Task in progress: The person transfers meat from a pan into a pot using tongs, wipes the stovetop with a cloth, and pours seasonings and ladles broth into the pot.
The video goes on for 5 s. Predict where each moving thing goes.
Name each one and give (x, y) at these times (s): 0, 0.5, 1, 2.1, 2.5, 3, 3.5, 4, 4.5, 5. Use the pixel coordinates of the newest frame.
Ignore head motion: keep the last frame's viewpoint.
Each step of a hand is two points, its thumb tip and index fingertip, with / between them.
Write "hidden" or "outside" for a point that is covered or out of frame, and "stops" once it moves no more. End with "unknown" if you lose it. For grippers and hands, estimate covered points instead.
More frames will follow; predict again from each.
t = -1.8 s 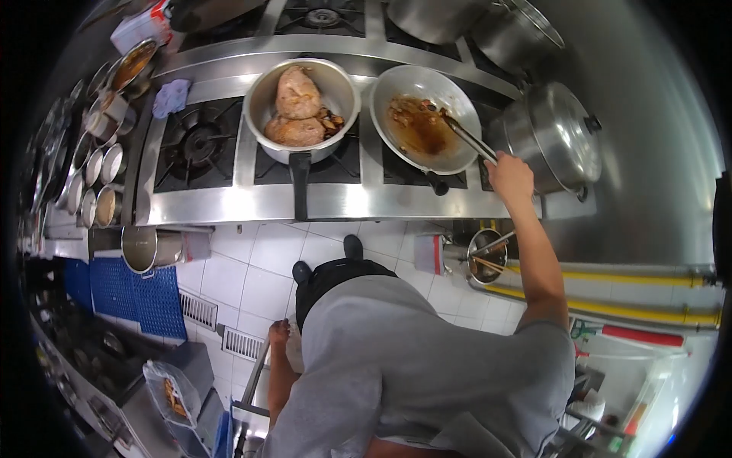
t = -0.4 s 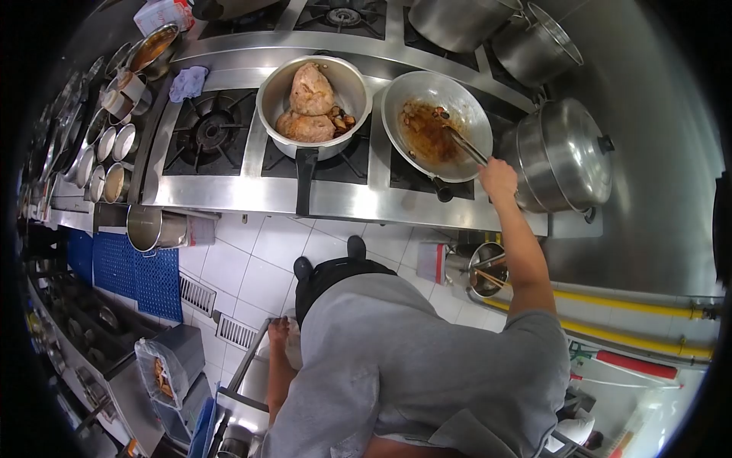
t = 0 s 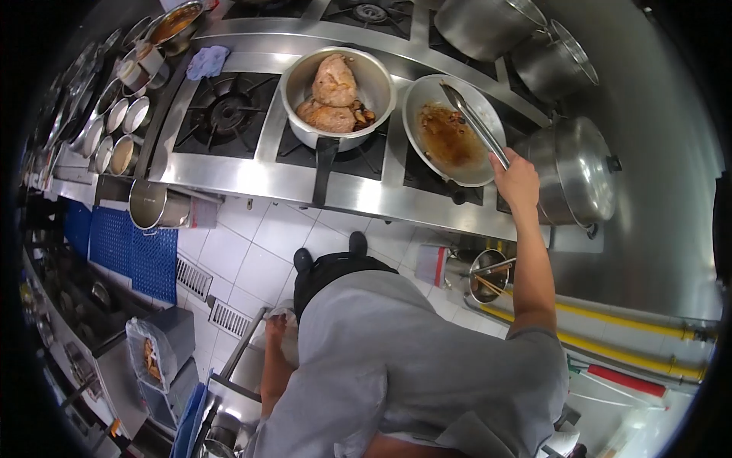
metal tongs: (475, 121) (414, 122) (476, 153) (463, 167) (463, 122) (471, 108) (480, 133) (497, 135) (399, 114) (456, 118)
left hand: (283, 313)/(284, 314) (272, 308)/(276, 313) (280, 310)/(282, 311) (279, 312)/(284, 313) (278, 307)/(282, 308) (279, 309)/(282, 313) (277, 309)/(282, 309) (278, 308)/(282, 308) (273, 301)/(274, 307) (267, 327)/(266, 328)
right hand: (493, 158)/(503, 157) (443, 149)/(453, 137) (489, 176)/(499, 173) (483, 185)/(493, 183) (482, 156)/(491, 151) (482, 139)/(495, 137) (489, 155)/(500, 154) (506, 158)/(515, 160) (425, 147)/(442, 140) (466, 156)/(482, 156)

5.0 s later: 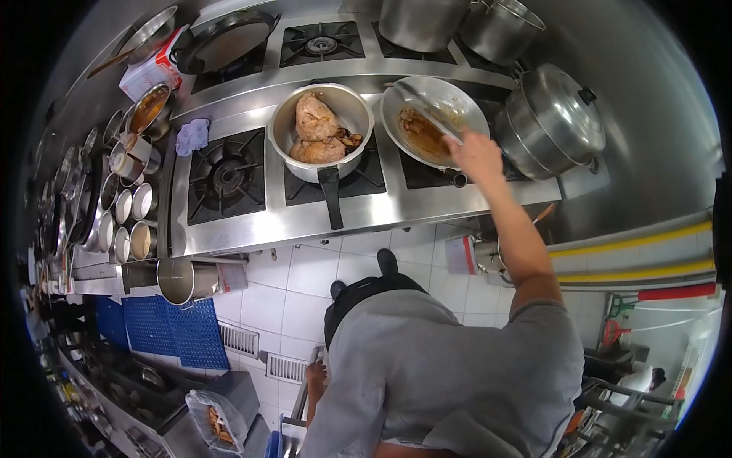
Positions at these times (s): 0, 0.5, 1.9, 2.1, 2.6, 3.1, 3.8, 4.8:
metal tongs: (429, 112) (466, 136) (423, 141) (423, 139) (423, 130) (373, 145) (343, 124) (378, 151)
left hand: (324, 360)/(324, 361) (318, 341)/(320, 343) (321, 363)/(323, 365) (312, 354)/(315, 357) (323, 358)/(324, 360) (318, 353)/(322, 355) (314, 359)/(316, 362) (300, 345)/(302, 350)
right hand: (449, 141)/(464, 136) (480, 155)/(490, 153) (439, 154)/(453, 152) (438, 151)/(450, 147) (444, 142)/(454, 141) (402, 164)/(416, 154) (374, 148)/(387, 131) (393, 188)/(411, 175)

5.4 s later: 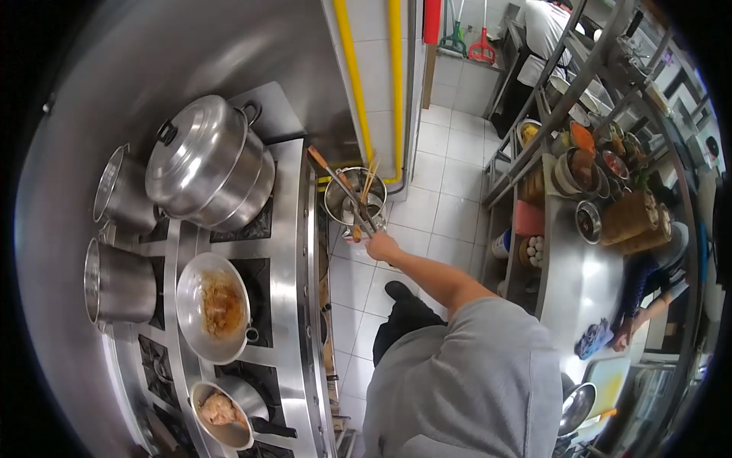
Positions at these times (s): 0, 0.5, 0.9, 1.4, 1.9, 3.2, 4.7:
metal tongs: (359, 211) (356, 208) (332, 213) hidden hidden hidden hidden
silver frying pan: (214, 308) (214, 308) (214, 308) (213, 312) (213, 316) (174, 326) outside
left hand: (363, 391)/(369, 395) (395, 353)/(395, 358) (395, 353)/(400, 359) (367, 408)/(376, 410) (437, 413)/(444, 412) (445, 414)/(449, 409) (433, 443)/(437, 438)
right hand: (367, 241)/(376, 237) (363, 216)/(367, 207) (335, 215)/(341, 213) (239, 339)/(246, 349) (235, 358)/(242, 353) (203, 356)/(202, 351) outside

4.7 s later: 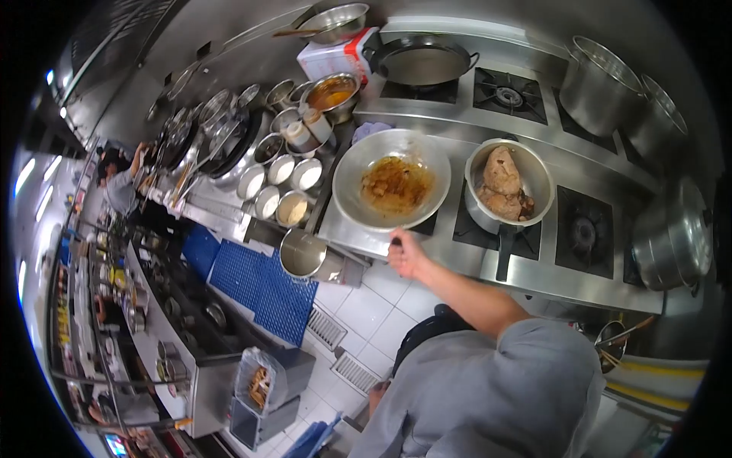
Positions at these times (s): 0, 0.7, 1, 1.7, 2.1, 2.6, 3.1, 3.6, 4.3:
light purple cloth: (368, 131) (368, 131) (368, 131) (365, 126) (467, 76) (558, 119) (598, 149) (554, 141) (613, 172)
left hand: (386, 380)/(387, 382) (345, 308)/(347, 310) (340, 343)/(343, 350) (378, 363)/(379, 364) (353, 342)/(355, 344) (412, 374)/(408, 371) (475, 358)/(470, 359) (486, 361)/(482, 359) (485, 367)/(480, 363)
right hand: (391, 234)/(396, 245) (451, 194)/(454, 200) (379, 109)/(383, 113) (361, 105)/(369, 110) (475, 44)/(473, 48) (559, 99)/(558, 102) (599, 155)/(597, 143) (558, 148)/(553, 137) (619, 175)/(624, 169)

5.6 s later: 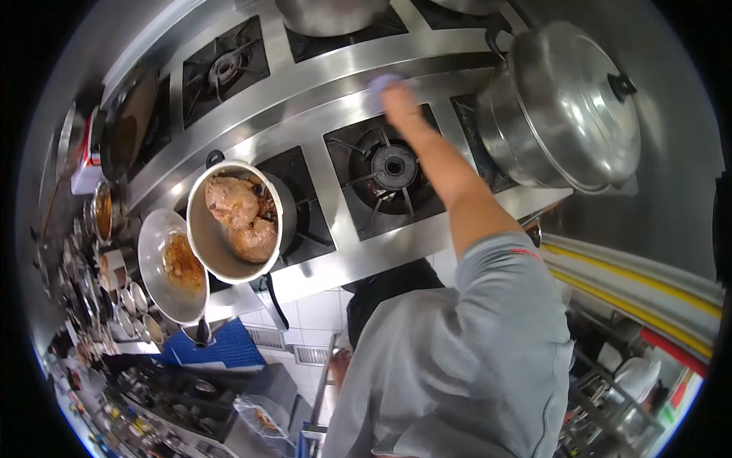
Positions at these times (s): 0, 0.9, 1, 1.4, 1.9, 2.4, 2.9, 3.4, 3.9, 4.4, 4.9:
light purple cloth: (387, 88) (330, 287) (403, 256) (421, 244) (461, 176) (321, 113) (330, 257) (632, 197) (613, 74) (628, 63) (625, 78)
left hand: (343, 352)/(344, 349) (302, 361)/(301, 358) (303, 363)/(302, 361) (305, 357)/(304, 354) (329, 336)/(328, 333) (369, 381)/(369, 378) (338, 366)/(340, 363) (343, 351)/(343, 346) (401, 361)/(401, 358) (400, 367)/(403, 364) (390, 364)/(386, 364)
right hand: (389, 99)/(388, 95) (342, 294)/(339, 287) (412, 267)/(408, 256) (420, 261)/(423, 257) (465, 182)/(463, 166) (326, 122)/(328, 118) (348, 267)/(344, 260) (648, 226)/(667, 205) (626, 89)/(628, 68) (635, 79)/(641, 58) (645, 91)/(651, 77)

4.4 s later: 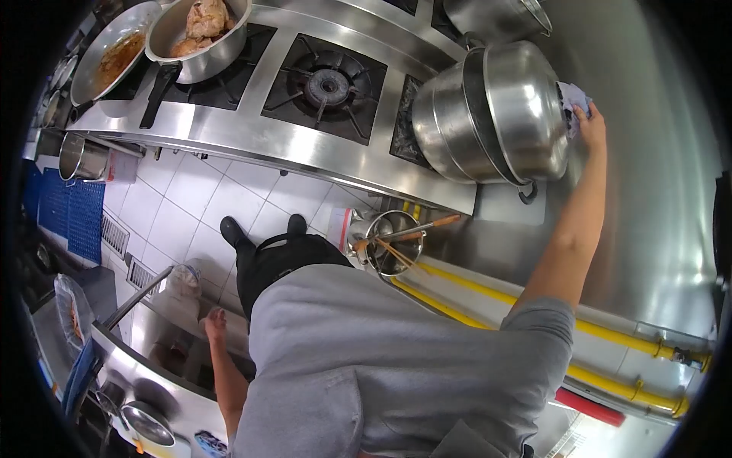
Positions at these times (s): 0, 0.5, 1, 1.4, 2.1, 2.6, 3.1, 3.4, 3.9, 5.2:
pressure cooker pot with black handle: (200, 34) (200, 34) (200, 34) (200, 34) (200, 27) (208, 28) (233, 21) (271, 11) (345, 53) (352, 54)
light purple cloth: (574, 103) (565, 102) (415, 155) (261, 133) (221, 120) stops
left hand: (218, 309)/(222, 309) (209, 302)/(205, 302) (206, 297)/(203, 294) (169, 289)/(174, 291) (126, 150)/(139, 151) (216, 67)/(220, 77) (237, 76)/(238, 82) (264, 64)/(265, 74) (312, 105)/(310, 115) (220, 233)/(217, 232)
right hand: (575, 105)/(588, 101) (580, 107)/(591, 105) (429, 161)/(445, 145) (252, 149)/(252, 125) (146, 82)/(146, 93) (203, 82)/(208, 79) (222, 68)/(225, 67) (251, 64)/(254, 64) (299, 102)/(301, 104) (341, 232)/(345, 230)

